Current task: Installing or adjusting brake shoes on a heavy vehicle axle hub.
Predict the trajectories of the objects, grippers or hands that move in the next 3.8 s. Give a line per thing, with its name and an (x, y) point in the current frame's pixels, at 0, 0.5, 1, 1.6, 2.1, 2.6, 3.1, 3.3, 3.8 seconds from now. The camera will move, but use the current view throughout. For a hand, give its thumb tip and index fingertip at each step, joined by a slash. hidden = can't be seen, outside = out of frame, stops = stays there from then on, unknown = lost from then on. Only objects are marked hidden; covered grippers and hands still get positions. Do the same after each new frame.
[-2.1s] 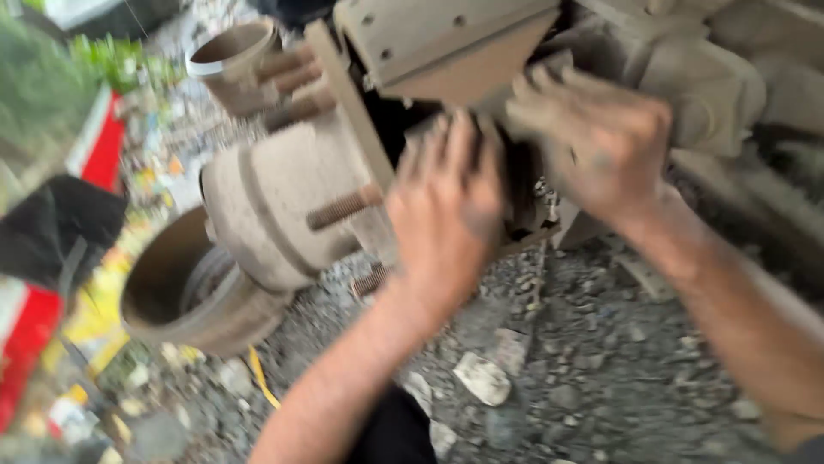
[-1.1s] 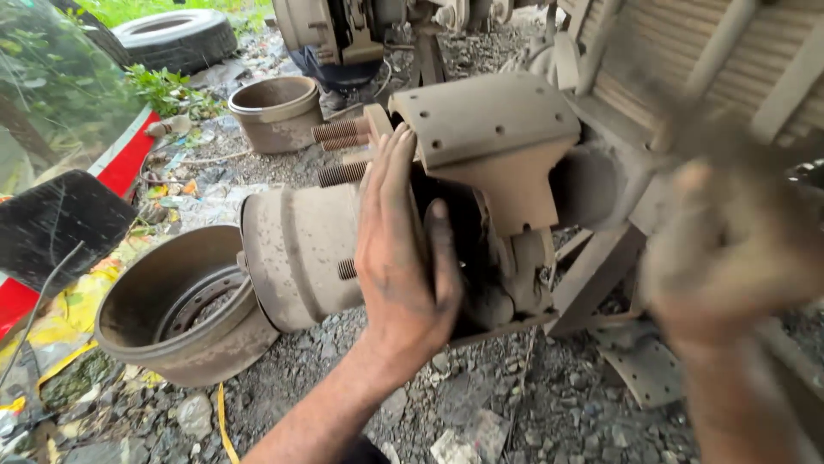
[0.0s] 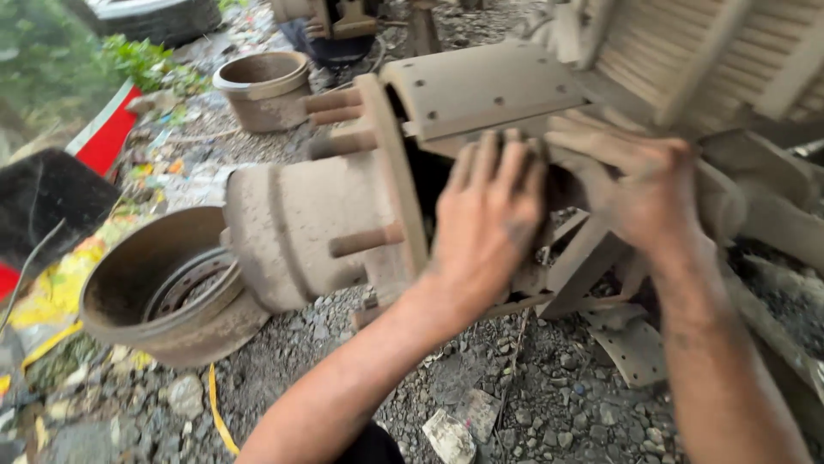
flat grey metal scraper blade: (541, 135) (530, 150) (538, 156) (551, 157) (548, 152) (547, 154) (537, 153) (581, 142) (558, 135)
left hand: (512, 192)/(522, 141) (509, 202)/(514, 156) (519, 201)/(524, 166) (528, 214)/(534, 175) (529, 209)/(533, 173) (520, 200)/(525, 165) (515, 192)/(525, 158) (554, 189)/(565, 157) (536, 177)/(541, 143)
right hand: (565, 147)/(551, 136) (562, 164)/(552, 158) (565, 171)/(550, 159) (569, 181)/(557, 166) (578, 171)/(560, 167) (573, 170)/(563, 158) (573, 163)/(556, 151) (616, 150)/(600, 146) (586, 144)/(570, 139)

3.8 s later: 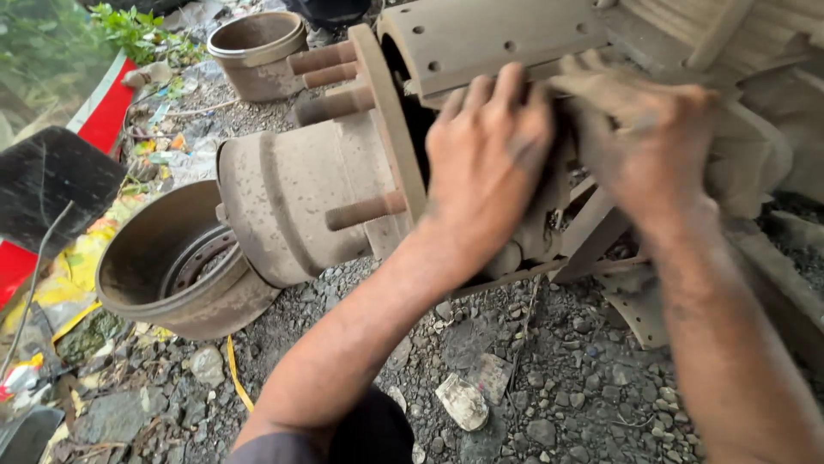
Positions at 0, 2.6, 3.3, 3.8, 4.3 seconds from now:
flat grey metal scraper blade: (543, 73) hidden (537, 103) (514, 103) (543, 165)
left hand: (521, 125)/(525, 85) (475, 154)/(506, 113) (522, 150)/(520, 121) (487, 143)/(492, 118) (526, 230)/(529, 190)

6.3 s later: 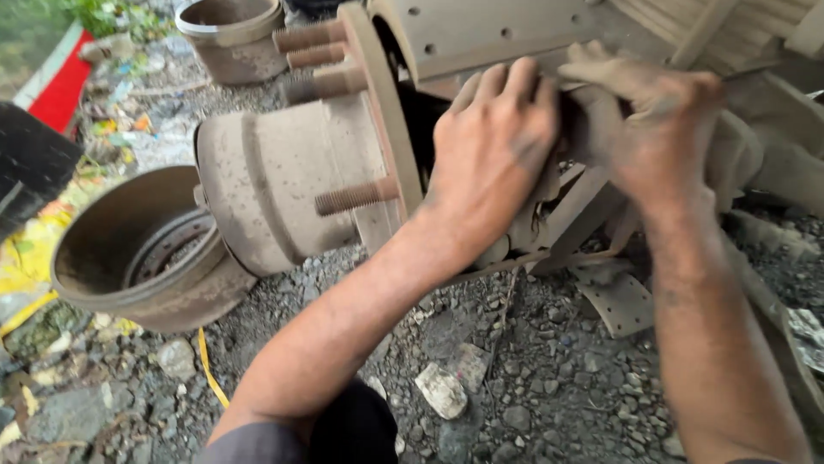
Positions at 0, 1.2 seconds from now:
right hand: (585, 70)/(566, 63) (612, 80)/(581, 75)

